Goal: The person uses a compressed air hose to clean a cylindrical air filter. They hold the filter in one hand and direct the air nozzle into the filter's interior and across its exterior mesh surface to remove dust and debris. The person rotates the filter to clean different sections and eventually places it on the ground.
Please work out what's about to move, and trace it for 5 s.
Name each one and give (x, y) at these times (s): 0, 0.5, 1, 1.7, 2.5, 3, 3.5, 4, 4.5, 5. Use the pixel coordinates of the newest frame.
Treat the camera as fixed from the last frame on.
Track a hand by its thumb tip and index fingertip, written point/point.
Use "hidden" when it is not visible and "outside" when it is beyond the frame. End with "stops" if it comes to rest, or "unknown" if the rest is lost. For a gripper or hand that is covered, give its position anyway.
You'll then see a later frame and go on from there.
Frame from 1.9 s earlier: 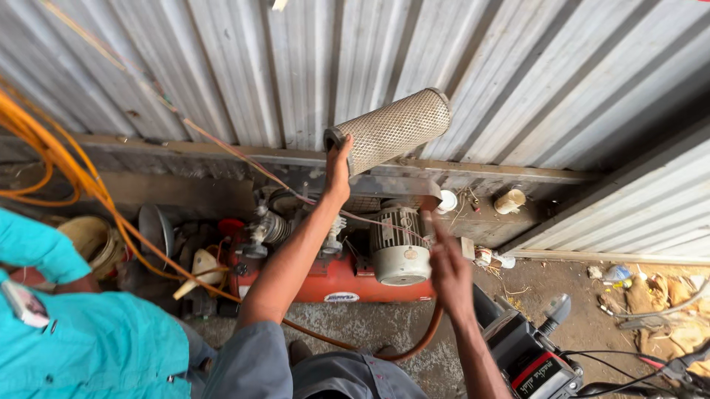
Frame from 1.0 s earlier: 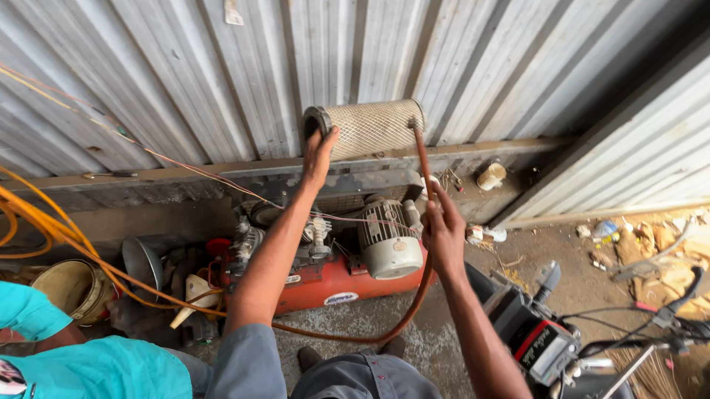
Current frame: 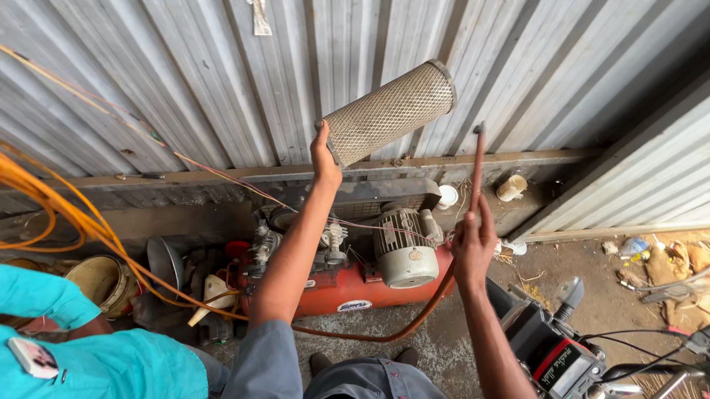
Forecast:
cylindrical mesh air filter: (388, 113) (381, 107) (374, 102) (400, 82) (395, 99) (387, 98) (384, 113) (382, 122) (381, 124) (379, 129)
orange air hose with nozzle: (472, 227) (447, 250) (452, 249) (482, 231) (480, 254) (483, 248) (431, 247) (418, 243) (464, 214) (513, 171)
left hand: (322, 123)/(334, 119) (316, 124)/(326, 121) (312, 132)/(327, 125) (338, 132)/(349, 126) (342, 151)/(357, 140) (332, 158)/(347, 146) (329, 158)/(346, 149) (354, 156)/(359, 147) (356, 153)/(363, 143) (347, 148)/(355, 144)
right hand: (463, 220)/(465, 200) (444, 222)/(444, 203) (452, 228)/(451, 209) (475, 223)/(468, 207) (472, 246)/(472, 223) (476, 247)/(475, 233) (430, 237)/(433, 216) (410, 230)/(410, 211) (449, 193)/(445, 179) (490, 162)/(482, 149)

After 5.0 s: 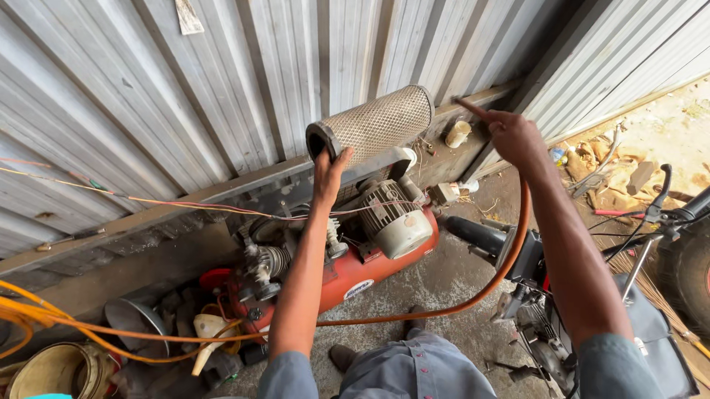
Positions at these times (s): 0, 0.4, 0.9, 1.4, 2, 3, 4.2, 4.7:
cylindrical mesh air filter: (372, 126) (367, 124) (361, 116) (367, 115) (360, 111) (364, 103) (405, 148) (335, 117)
orange air hose with nozzle: (513, 133) (509, 140) (506, 145) (490, 151) (455, 196) (457, 194) (439, 204) (420, 226)
left hand: (347, 154)/(348, 148) (340, 148)/(339, 140) (327, 143)/(323, 134) (325, 143)/(325, 136) (321, 142)/(321, 136) (320, 141)/(325, 134) (340, 184)/(345, 182) (285, 153)/(291, 147)
right hand: (491, 131)/(477, 121) (490, 134)/(485, 126) (480, 139)/(472, 131) (474, 140)/(469, 128) (437, 180)/(426, 166) (435, 189)/(427, 176) (445, 176)/(442, 178) (406, 216)/(400, 192)

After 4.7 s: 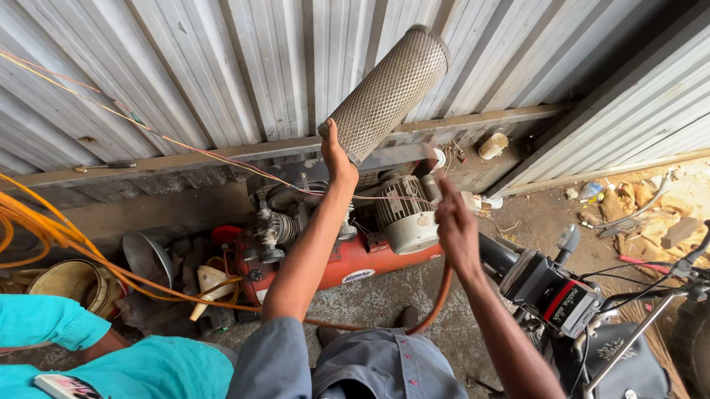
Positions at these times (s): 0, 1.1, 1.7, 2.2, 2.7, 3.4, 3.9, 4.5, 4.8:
cylindrical mesh air filter: (386, 94) (391, 103) (396, 91) (413, 96) (503, 184) (420, 121) (420, 116) (435, 119) (434, 103)
orange air hose with nozzle: (450, 222) (498, 177) (440, 217) (474, 207) (455, 242) (450, 262) (465, 257) (497, 225) (553, 184)
left hand: (329, 121)/(335, 117) (330, 120)/(335, 117) (331, 118)/(342, 115) (350, 115)/(358, 116) (456, 238)/(448, 199) (360, 148)/(363, 140) (371, 135)/(369, 126) (399, 133)/(400, 124) (401, 109)/(398, 103)
right hand: (439, 208)/(437, 184) (485, 156)/(482, 140) (427, 200)/(421, 177) (469, 178)/(459, 175) (492, 190)/(470, 179) (455, 248)/(466, 222) (459, 235)/(464, 216) (497, 202)/(494, 186) (542, 173)/(541, 161)

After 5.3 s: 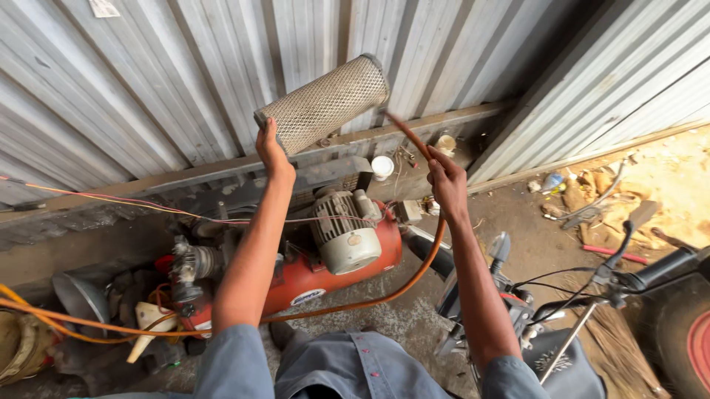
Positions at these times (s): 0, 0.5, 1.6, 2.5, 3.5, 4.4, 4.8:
cylindrical mesh air filter: (323, 104) (320, 90) (296, 85) (276, 88) (254, 85) (276, 79) (275, 79)
orange air hose with nozzle: (443, 181) (409, 192) (388, 211) (394, 201) (399, 158) (371, 167) (381, 144)
left hand: (270, 121)/(271, 116) (265, 126)/(276, 121) (264, 146)/(278, 134) (260, 153)/(272, 136) (259, 155)/(268, 137) (237, 146)/(250, 136) (236, 145)/(249, 140)
right hand: (434, 160)/(433, 146) (393, 175)/(390, 158) (374, 191)/(372, 171) (379, 187)/(375, 165) (372, 150)/(361, 133) (349, 147)/(334, 122) (354, 121)/(344, 99)

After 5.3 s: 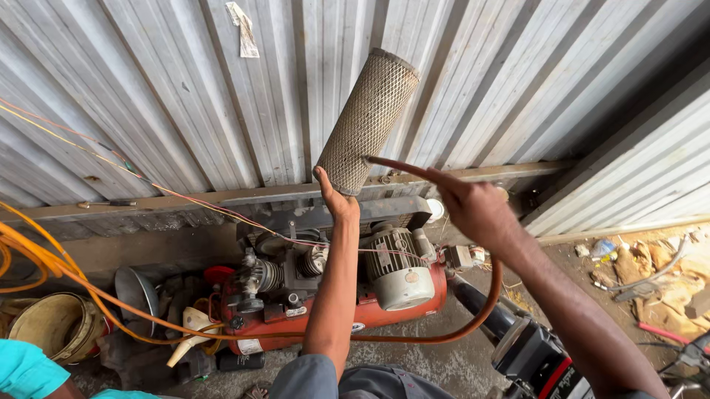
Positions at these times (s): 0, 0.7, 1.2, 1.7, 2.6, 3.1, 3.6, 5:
cylindrical mesh air filter: (366, 122) (373, 124) (370, 129) (373, 128) (421, 152) (438, 189) (364, 134) (386, 132)
orange air hose with nozzle: (473, 202) (492, 196) (492, 195) (486, 215) (473, 232) (450, 229) (476, 226) (521, 192)
left hand: (317, 173)/(321, 166) (317, 173)/(328, 168) (317, 176)/(328, 172) (319, 177)/(332, 173) (362, 197)/(363, 189) (358, 209)/(374, 204) (343, 175)/(340, 162) (350, 162)/(353, 155)
right hand: (453, 175)/(443, 158) (465, 173)/(453, 156) (468, 169)/(457, 153) (463, 192)/(452, 176) (475, 209)/(475, 207) (470, 198)/(462, 190) (454, 218)/(452, 192) (500, 176)/(491, 160)

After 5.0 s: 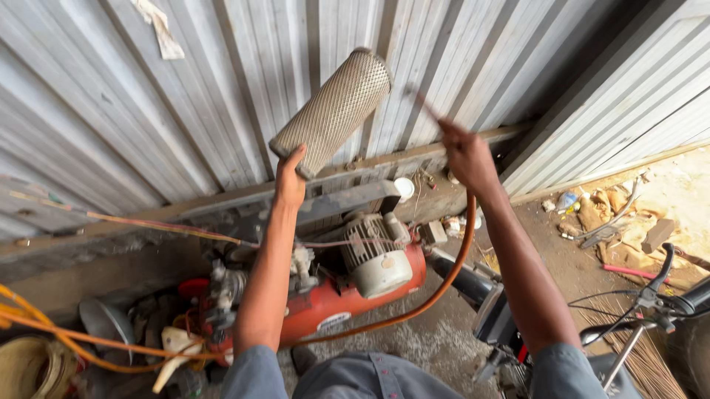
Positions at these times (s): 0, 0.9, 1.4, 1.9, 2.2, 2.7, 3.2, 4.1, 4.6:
cylindrical mesh air filter: (332, 113) (352, 124) (344, 139) (355, 148) (382, 146) (394, 148) (394, 156) (350, 157) (313, 162)
orange air hose with nozzle: (466, 155) (422, 234) (450, 196) (430, 174) (422, 202) (430, 204) (430, 204) (467, 253) (434, 255)
left hand: (299, 148)/(303, 140) (288, 148)/(304, 140) (346, 171)/(333, 179) (354, 175)/(354, 172) (371, 172)/(366, 176) (378, 179)/(373, 180) (380, 183)/(376, 185) (327, 146)/(325, 140) (254, 178)/(259, 176)
right hand: (444, 143)/(434, 128) (399, 218)/(390, 194) (422, 186)/(411, 170) (411, 172)/(386, 155) (393, 163)/(394, 159) (403, 159)/(405, 157) (407, 170)/(408, 167) (453, 232)/(448, 216) (423, 235)/(422, 218)

